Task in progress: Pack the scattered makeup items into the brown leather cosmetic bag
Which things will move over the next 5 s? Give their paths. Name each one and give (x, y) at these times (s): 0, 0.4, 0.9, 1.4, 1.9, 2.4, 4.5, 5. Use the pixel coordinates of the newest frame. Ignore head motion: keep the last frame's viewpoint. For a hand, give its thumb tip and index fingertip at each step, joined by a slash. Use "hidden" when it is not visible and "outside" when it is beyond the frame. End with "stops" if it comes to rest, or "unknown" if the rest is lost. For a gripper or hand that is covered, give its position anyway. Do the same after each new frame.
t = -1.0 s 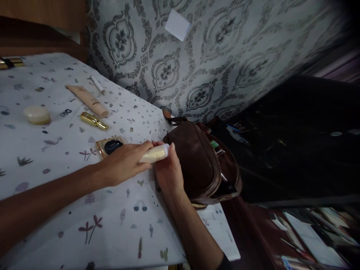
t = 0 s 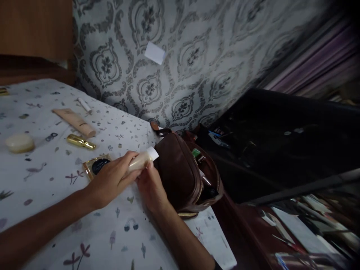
cream tube with white cap: (143, 160) (149, 157) (249, 160) (225, 154) (205, 150) (189, 138) hidden hidden
left hand: (138, 168)/(140, 160) (141, 158)/(144, 151) (205, 178)/(208, 168) (188, 184)/(204, 171) (186, 185)/(205, 172) (180, 182)/(201, 171) (191, 186)/(206, 172) (163, 201)/(174, 189)
right hand: (150, 161)/(138, 157) (148, 177)/(144, 158) (263, 176)/(237, 176) (230, 158)/(228, 165) (204, 149)/(206, 157) (189, 139)/(189, 141) unknown

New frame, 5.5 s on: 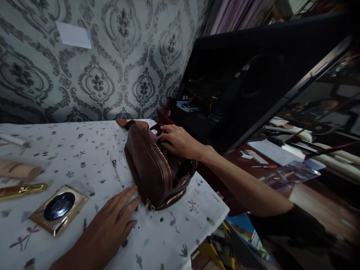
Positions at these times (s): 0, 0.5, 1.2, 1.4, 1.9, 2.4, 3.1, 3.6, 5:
square gold compact with glittery lid: (59, 208) (59, 208) (59, 208) (59, 208) (59, 208) (74, 200) (83, 196) (84, 197) (91, 194)
left hand: (135, 217)/(140, 199) (134, 218)/(139, 203) (132, 218)/(139, 204) (132, 217)/(138, 205) (109, 196)/(111, 180) (78, 205)/(72, 177) (79, 218)/(80, 177) (81, 219)/(82, 179) (91, 212)/(80, 176)
right hand: (162, 143)/(158, 140) (162, 147)/(166, 146) (155, 134)/(159, 139) (155, 133)/(158, 137) (145, 149)/(142, 149) (81, 201)/(80, 188) (70, 221)/(78, 182) (74, 215)/(80, 185) (90, 188)/(94, 179)

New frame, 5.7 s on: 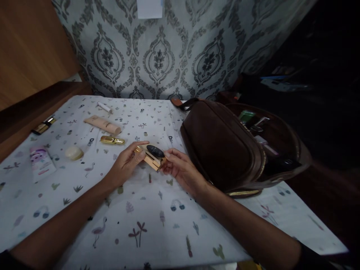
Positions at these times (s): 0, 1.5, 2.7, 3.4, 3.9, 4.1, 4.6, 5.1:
left hand: (146, 150)/(150, 144) (157, 174)/(150, 142) (150, 167)/(150, 142) (153, 166)/(153, 137) (152, 161)/(147, 141) (151, 159)/(144, 144) (145, 159)/(145, 150) (152, 163)/(149, 138)
right hand: (164, 152)/(166, 156) (164, 147)/(161, 148) (174, 145)/(164, 157) (168, 147)/(165, 150) (169, 145)/(163, 151) (167, 146)/(164, 152) (165, 151)/(163, 147) (163, 156)/(165, 142)

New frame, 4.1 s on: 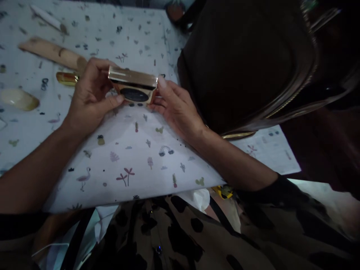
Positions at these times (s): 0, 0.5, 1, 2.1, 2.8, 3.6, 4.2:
square gold compact with glittery lid: (133, 86) (136, 85) (142, 89) hidden outside outside hidden
left hand: (132, 98)/(119, 74) (124, 100)/(122, 86) (136, 106)/(128, 67) unknown
right hand: (156, 76)/(151, 88) (152, 82)/(151, 81) (149, 92)/(153, 74) unknown

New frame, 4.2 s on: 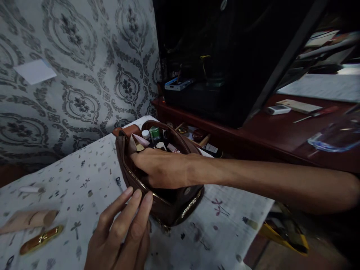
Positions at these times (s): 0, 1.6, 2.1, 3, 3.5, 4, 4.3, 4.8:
small shiny gold cosmetic bottle: (42, 239) (42, 239) (42, 239) (42, 239) (51, 235) (59, 230) (52, 250) (68, 228)
left hand: (142, 216)/(157, 197) (145, 217)/(161, 196) (146, 217)/(160, 198) (133, 219)/(139, 194) (65, 215)/(52, 198) (57, 220)/(33, 207) (54, 259)/(39, 235) (68, 242)/(62, 242)

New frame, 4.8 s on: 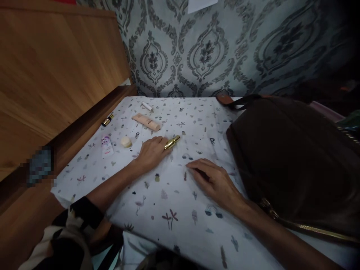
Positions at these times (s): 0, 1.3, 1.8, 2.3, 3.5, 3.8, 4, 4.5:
small shiny gold cosmetic bottle: (172, 143) (181, 143) (183, 142) hidden (216, 159) (211, 159) (208, 163) (207, 163)
left hand: (169, 150)/(165, 147) (176, 149)/(178, 144) (177, 149)/(178, 144) unknown

